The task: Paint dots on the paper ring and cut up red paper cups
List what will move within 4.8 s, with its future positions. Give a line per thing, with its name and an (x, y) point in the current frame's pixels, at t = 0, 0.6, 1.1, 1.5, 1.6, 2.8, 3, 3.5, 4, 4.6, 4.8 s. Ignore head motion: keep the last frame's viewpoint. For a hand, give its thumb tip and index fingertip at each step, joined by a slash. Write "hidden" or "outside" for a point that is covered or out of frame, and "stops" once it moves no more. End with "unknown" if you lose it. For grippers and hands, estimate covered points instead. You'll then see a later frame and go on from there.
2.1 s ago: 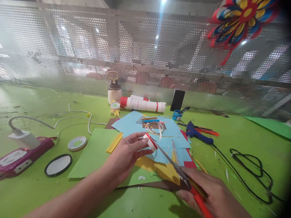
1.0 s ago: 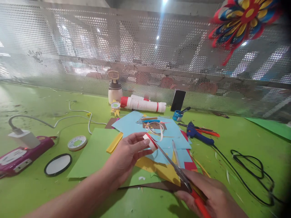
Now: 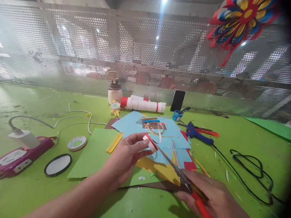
scissors with red and yellow handles: (186, 180) (187, 180) (187, 180) (188, 180) (188, 180) (188, 180) (188, 180) (189, 179) (195, 160) (195, 154) (196, 154)
curled white paper trimming: hidden hidden hidden hidden hidden hidden hidden (156, 144) (167, 147) stops
left hand: (152, 139)/(151, 136) (155, 140)/(152, 136) (154, 140)/(149, 135) (155, 141)/(148, 134) (155, 141)/(149, 135) (157, 143)/(150, 131) (158, 144)/(151, 131) (157, 144)/(150, 130) (152, 141)/(152, 132) (143, 129)/(153, 135) (143, 128)/(151, 136)
right hand: (179, 191)/(174, 182) (181, 190)/(176, 177) (182, 189)/(177, 177) (182, 190)/(177, 177) (182, 190)/(178, 180) (181, 190)/(176, 175) (181, 192)/(177, 177) (181, 190)/(178, 180) (185, 158)/(184, 158) (189, 154)/(191, 151) (190, 153)/(191, 149)

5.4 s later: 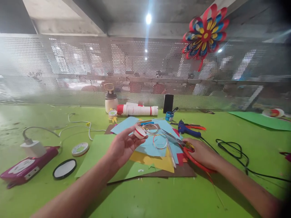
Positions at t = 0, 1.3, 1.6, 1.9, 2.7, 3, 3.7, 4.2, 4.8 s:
white paper cup base with red rim: (140, 132) (132, 127) (132, 130) (134, 131) (141, 138) (140, 137) (138, 133) (145, 142) (148, 148)
scissors with red and yellow handles: (185, 145) (191, 147) stops
curled white paper trimming: (160, 141) (152, 137) (151, 137) (193, 137) hidden hidden hidden hidden hidden
stack of colored paper sheets: (146, 147) (146, 147) (146, 147) (146, 147) (146, 147) (146, 147) (146, 147) (155, 146) (159, 148)
left hand: (136, 128)/(141, 125) (140, 130)/(134, 124) (139, 133)/(133, 127) (140, 135)/(135, 129) (147, 144)/(143, 135) (146, 142)/(142, 133) (144, 137)/(139, 125) (152, 148)/(149, 134) (152, 153)/(151, 141)
right hand: (186, 148)/(181, 143) (151, 140)/(152, 134) (151, 138)/(153, 132) (191, 139)/(193, 138) (226, 191)/(225, 183) (177, 171)/(172, 161) (176, 156)/(163, 149) (170, 151)/(169, 148) (176, 147)/(176, 145)

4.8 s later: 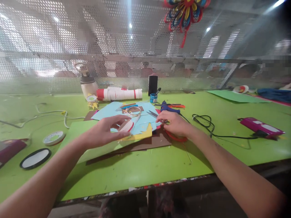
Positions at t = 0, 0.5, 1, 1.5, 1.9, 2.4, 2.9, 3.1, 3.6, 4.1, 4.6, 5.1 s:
white paper cup base with red rim: (126, 127) (134, 155) (139, 164) (131, 152) (110, 120) (119, 128) (124, 131) (125, 131) (124, 131) (125, 132) (125, 134) (122, 138)
stack of colored paper sheets: (137, 125) (131, 124) (131, 123) (129, 125) (129, 125) (131, 124) (131, 123) (131, 123) (129, 123) (131, 124) (130, 126) (128, 125)
small brown cardboard square: hidden hidden hidden hidden hidden (141, 142) (141, 142) (141, 142) (141, 142) (141, 141) (140, 138) (141, 136)
left hand: (129, 130)/(130, 121) (132, 166)/(141, 158) (140, 176)/(142, 166) (133, 159)/(141, 150) (116, 124)/(116, 111) (126, 131)/(126, 124) (132, 138)/(130, 131) (129, 134)/(129, 134) (129, 134)/(129, 133) (128, 136)/(128, 135) (132, 146)/(131, 135) (126, 143)/(131, 132)
right hand: (156, 124)/(156, 122) (164, 135)/(155, 129) (154, 126)/(155, 129) (156, 132)/(153, 131) (167, 146)/(150, 141) (155, 131)/(153, 133) (155, 126)/(151, 129) (155, 127)/(151, 126) (143, 144)/(148, 140) (143, 144)/(146, 142) (154, 141)/(148, 146) (154, 139)/(148, 144)

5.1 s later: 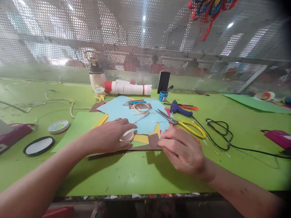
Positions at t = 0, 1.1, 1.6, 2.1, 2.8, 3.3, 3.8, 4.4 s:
white paper cup base with red rim: (128, 136) (117, 120) (123, 125) (122, 122) (126, 128) (127, 131) stops
small brown cardboard square: (154, 140) (157, 136) (155, 137) (157, 133) (157, 131) (156, 129) (154, 131) (150, 125)
left hand: (131, 142)/(137, 130) (119, 121)/(122, 111) (127, 127)/(129, 118) (127, 126)/(127, 115) (129, 133)/(134, 122) (132, 135)/(135, 122) (131, 120)/(131, 113) (139, 107)/(137, 110)
right hand: (164, 143)/(158, 148) (164, 136)/(161, 142) (163, 136)/(161, 142) (163, 133)/(161, 139) (164, 132)/(162, 138) (164, 131)/(162, 136) (161, 131)/(160, 137) (151, 129)/(150, 125)

